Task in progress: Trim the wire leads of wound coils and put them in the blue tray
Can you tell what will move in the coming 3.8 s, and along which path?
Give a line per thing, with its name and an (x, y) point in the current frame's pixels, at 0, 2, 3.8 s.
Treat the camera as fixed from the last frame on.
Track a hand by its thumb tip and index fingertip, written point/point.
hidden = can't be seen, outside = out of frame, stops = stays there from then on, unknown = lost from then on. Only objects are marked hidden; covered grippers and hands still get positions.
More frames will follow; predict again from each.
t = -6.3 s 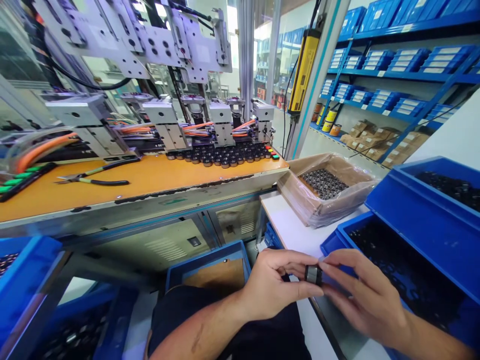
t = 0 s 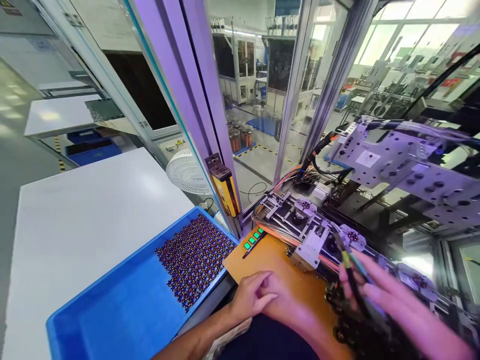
left hand: (277, 294)/(275, 276) (274, 284)/(272, 281) (277, 286)/(274, 283)

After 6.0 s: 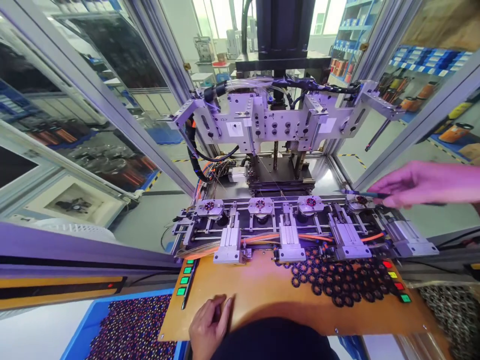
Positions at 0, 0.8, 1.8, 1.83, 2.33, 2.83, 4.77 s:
wire cutters with black and yellow handles: (379, 196) (277, 273) (260, 269) (261, 268) (272, 264) (260, 277) (260, 277)
left hand: (230, 303)/(227, 301) (258, 314)/(263, 302) (241, 309)/(244, 293) (242, 308)/(245, 292) (253, 307)/(254, 292) (230, 359)/(234, 344) (219, 213)/(216, 211)
right hand: (385, 210)/(373, 197) (272, 302)/(280, 306) (318, 342)/(291, 333) (320, 349)/(292, 345) (288, 335)/(274, 328) (283, 326)/(262, 315) unknown

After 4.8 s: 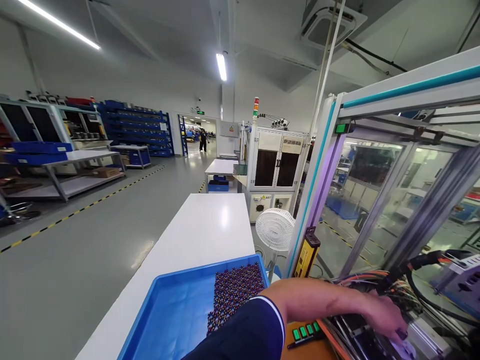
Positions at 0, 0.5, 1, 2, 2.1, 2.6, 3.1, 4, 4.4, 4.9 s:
left hand: (399, 349)/(395, 340) outside unknown

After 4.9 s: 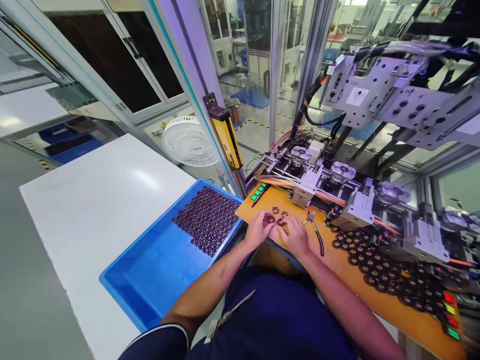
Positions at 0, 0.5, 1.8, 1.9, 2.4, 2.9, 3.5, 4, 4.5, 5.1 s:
copper-wound coil: (269, 220) (279, 219) hidden hidden (273, 217) stops
black and silver unwound core: hidden hidden (305, 206) (302, 201) (315, 147) (300, 151) stops
left hand: (272, 225)/(270, 216) (289, 225)/(283, 204) (305, 211)/(309, 202) (303, 208)/(306, 197) (288, 218)/(279, 195) (290, 225)/(283, 201) (290, 224)/(282, 200) (304, 165)/(303, 153) (311, 167)/(309, 151) (340, 247)/(340, 234)
right hand: (279, 226)/(282, 224) (337, 250)/(338, 246) (308, 211)/(304, 213) (304, 207)/(301, 209) (312, 152)/(311, 155) (299, 153)/(301, 153) (305, 157)/(301, 157) (366, 204)/(364, 184) (357, 266)/(353, 261) (341, 245)/(336, 244)

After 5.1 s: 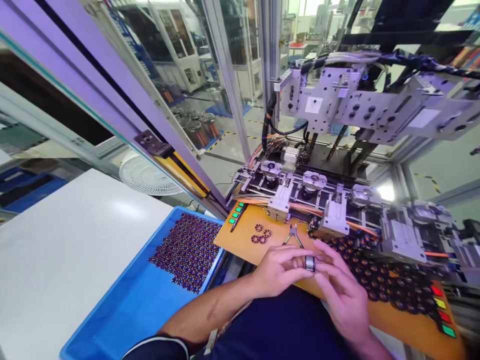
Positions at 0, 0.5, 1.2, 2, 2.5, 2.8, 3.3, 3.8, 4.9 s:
black and silver unwound core: (310, 263) (324, 185) (313, 176) stops
black and silver unwound core: hidden hidden hidden hidden hidden (344, 290) (330, 265) (372, 189) (365, 192)
left hand: (315, 276)/(316, 256) (280, 248)/(274, 229) (265, 241)/(259, 223) (257, 245)/(252, 229) (283, 250)/(287, 240) (338, 300)/(341, 274) (327, 283)/(327, 256) (261, 233)/(257, 226) (257, 230)/(255, 227)
right hand: (316, 272)/(311, 272) (324, 193)/(321, 198) (311, 179)/(314, 180) (354, 242)/(348, 228) (362, 296)/(357, 292) (351, 303)/(347, 301) (343, 267)/(333, 269) (379, 191)/(369, 195) (387, 206)/(365, 195)

